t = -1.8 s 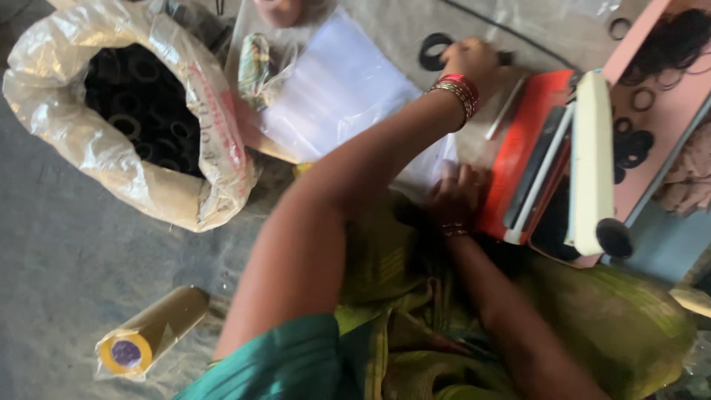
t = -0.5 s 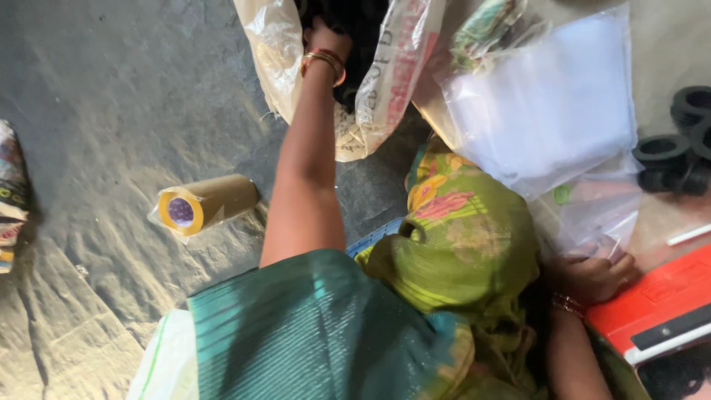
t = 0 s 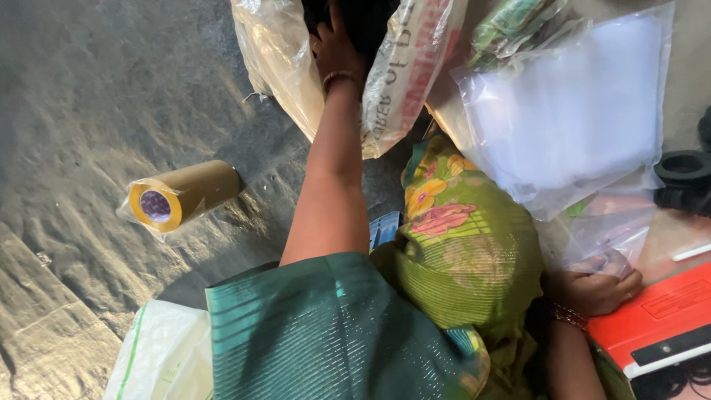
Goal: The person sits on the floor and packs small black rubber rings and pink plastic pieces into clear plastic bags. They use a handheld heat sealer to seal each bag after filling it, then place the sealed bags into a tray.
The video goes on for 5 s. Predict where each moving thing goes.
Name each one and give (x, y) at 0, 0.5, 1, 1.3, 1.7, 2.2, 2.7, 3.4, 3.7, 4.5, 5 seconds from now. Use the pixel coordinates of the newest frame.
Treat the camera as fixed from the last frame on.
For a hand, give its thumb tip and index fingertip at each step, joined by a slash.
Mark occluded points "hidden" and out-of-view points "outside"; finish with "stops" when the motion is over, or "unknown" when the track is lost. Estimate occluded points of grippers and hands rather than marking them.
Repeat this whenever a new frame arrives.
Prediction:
small clear plastic bag: (605, 236) (605, 236) (605, 236) (605, 236) (605, 236) (605, 236) (605, 236) (605, 236) (605, 236) (600, 288) (642, 231)
handful of thick black rubber rings: hidden hidden (344, 24) (329, 9) outside outside (686, 129) outside outside stops
left hand: (360, 51)/(331, 3) (360, 47)/(344, 15) (349, 42)/(340, 26) (337, 34)/(303, 12) (448, 11)/outside outside outside outside outside (600, 332)/(655, 312) (648, 236)/(659, 235)
right hand: (604, 259)/(605, 255) (613, 259)/(614, 253) (610, 258)/(614, 256) (595, 254)/(600, 249) (568, 247)/(574, 248) (544, 243)/(566, 237) (560, 246)/(576, 235) (579, 243)/(587, 236) (586, 237)/(600, 238) (591, 314)/(625, 300) (654, 314)/(683, 319)

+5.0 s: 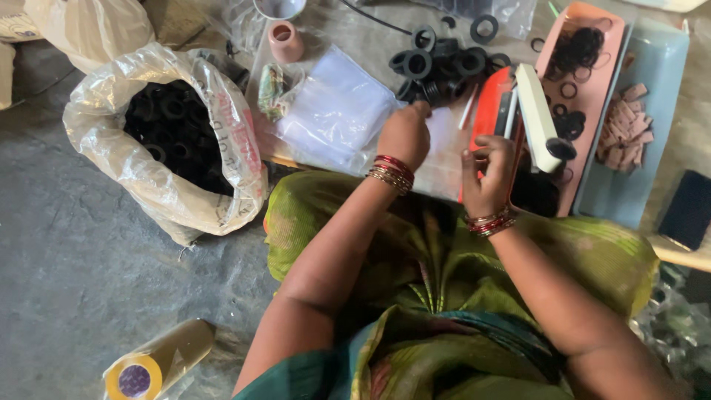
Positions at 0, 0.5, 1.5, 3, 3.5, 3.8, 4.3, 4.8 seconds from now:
small clear plastic bag: (437, 128) (423, 117) (443, 125) (438, 138) (444, 132) (444, 132) (443, 128) (440, 124)
ribbed black rubber ring: hidden (452, 90) (463, 159) (441, 138) (450, 133) (447, 127) (446, 123) (448, 112)
bunch of thin black rubber rings: hidden hidden hidden hidden (537, 195) (550, 194) (552, 151) (545, 148)
left hand: (421, 123)/(426, 119) (401, 102)/(406, 103) (458, 145)/(460, 143) (439, 132)/(449, 120) (446, 125)/(454, 109) (445, 123)/(453, 108) (445, 119)/(453, 104) (444, 113)/(454, 96)
right hand: (466, 154)/(475, 143) (441, 105)/(444, 96) (468, 162)/(469, 155) (528, 193)/(527, 191) (531, 196)/(533, 193) (545, 192)/(546, 192) (549, 152)/(550, 150) (538, 152)/(547, 146)

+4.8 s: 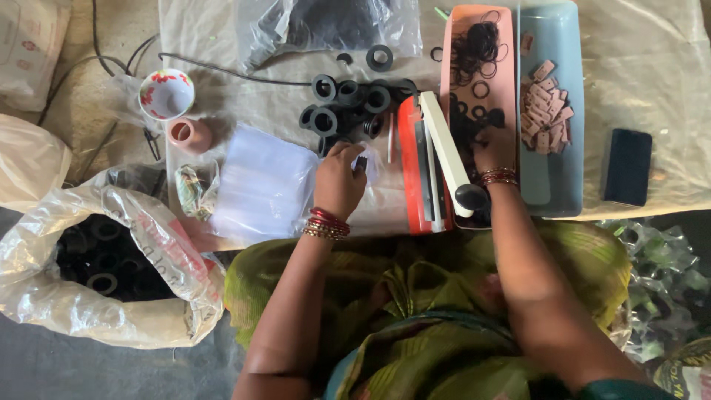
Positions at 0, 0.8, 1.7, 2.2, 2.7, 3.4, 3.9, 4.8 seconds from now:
small clear plastic bag: (364, 164) (371, 162) (372, 196) (388, 217) (396, 228) (383, 184) (383, 176) (385, 173)
ribbed black rubber ring: (360, 166) (365, 161) hidden hidden hidden (389, 191) (388, 178) (387, 175)
bunch of thin black rubber rings: (480, 140) (470, 84) (517, 238) (394, 234) (402, 232) hidden hidden hidden
handful of pink plastic pieces: hidden hidden hidden hidden hidden (539, 134) (542, 157) (529, 143)
left hand: (357, 168)/(360, 149) (361, 171)/(367, 151) (362, 193)/(373, 181) (379, 220)/(392, 203) (384, 216)/(400, 200) (370, 186)/(378, 164) (370, 177)/(378, 157) (370, 174)/(379, 156)
right hand: (475, 145)/(481, 137) (464, 86)/(470, 81) (518, 220)/(519, 216) (403, 220)/(398, 217) (416, 218)/(408, 220) (551, 131)/(558, 118) (537, 175)/(533, 169) (524, 156)/(521, 135)

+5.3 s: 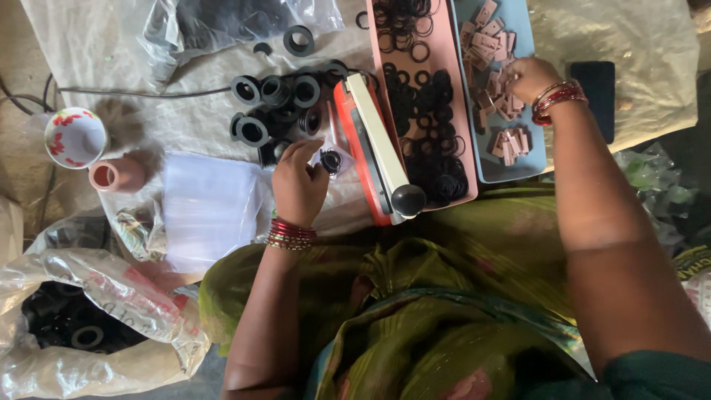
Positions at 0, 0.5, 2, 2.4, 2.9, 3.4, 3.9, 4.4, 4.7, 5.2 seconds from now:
small clear plastic bag: (331, 159) (332, 160) (337, 224) stops
ribbed black rubber ring: (330, 161) (331, 163) (327, 249) stops
handful of pink plastic pieces: (507, 80) (488, 83) (429, 373) (436, 371) (424, 373) (421, 373) (414, 379) (436, 353) (429, 356) (431, 346)
left hand: (316, 165)/(319, 142) (317, 167)/(321, 145) (391, 386)/(398, 382) (399, 381)/(398, 372) (409, 372)/(397, 357) (401, 369)/(397, 359) (381, 360)/(376, 351) (408, 374)/(398, 340) (412, 374)/(403, 349) (404, 349)/(397, 326)
right hand: (508, 85)/(503, 78) (482, 91)/(480, 81) (416, 355)/(403, 338) (418, 354)/(409, 338) (417, 358)/(413, 352) (419, 362)/(416, 355) (412, 374)/(409, 364) (428, 352)/(422, 303) (423, 350)/(416, 301) (432, 341)/(423, 287)

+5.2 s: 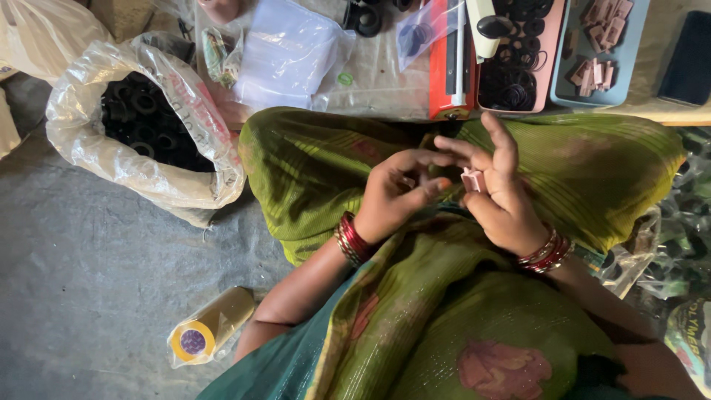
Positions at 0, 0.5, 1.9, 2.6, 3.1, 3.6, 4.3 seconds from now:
small clear plastic bag: (425, 31) (425, 31) (425, 31) (425, 31) (425, 31) (448, 23) (415, 56)
handful of pink plastic pieces: (472, 180) (471, 185) (451, 169) (435, 165) (438, 139) (430, 133) (423, 140)
left hand: (441, 186)/(443, 160) (448, 181)/(451, 169) (408, 149)/(426, 147) (407, 142)/(438, 122) (412, 90)/(416, 82) (451, 25)/(440, 9) (408, 62)/(401, 73)
right hand: (469, 193)/(487, 115) (466, 196)/(470, 124) (462, 172)/(466, 155) (444, 166)/(453, 154) (446, 151)/(444, 130) (434, 138)/(441, 124) (426, 145)/(430, 134)

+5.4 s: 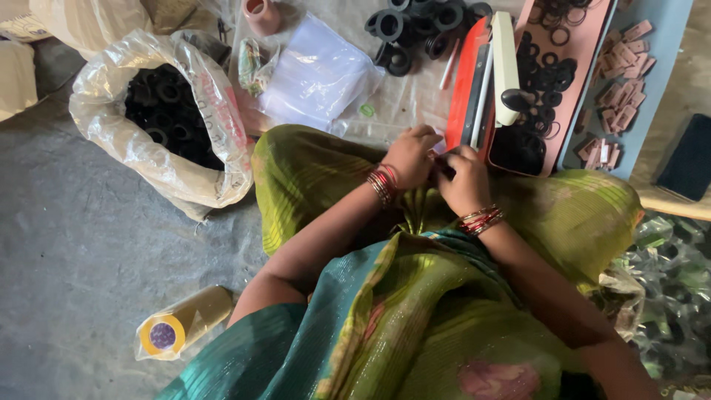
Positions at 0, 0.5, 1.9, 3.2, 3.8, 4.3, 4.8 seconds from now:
small clear plastic bag: (438, 144) (440, 148) (437, 148) (429, 158) (430, 154) (432, 158) (443, 154)
handful of pink plastic pieces: (440, 162) (446, 153) (449, 149) (437, 153) (433, 153) (437, 162) hidden
left hand: (429, 157)/(441, 137) (437, 161)/(447, 137) (426, 152)/(439, 137) (427, 163)/(436, 151) (427, 154)/(433, 147) (429, 155)/(433, 150) (418, 148)/(422, 151)
right hand: (437, 168)/(444, 160) (446, 148)/(453, 142) (490, 144)/(498, 140) (455, 169)/(446, 155) (470, 158)/(468, 143) (482, 154)/(463, 145) (452, 155)/(449, 165)

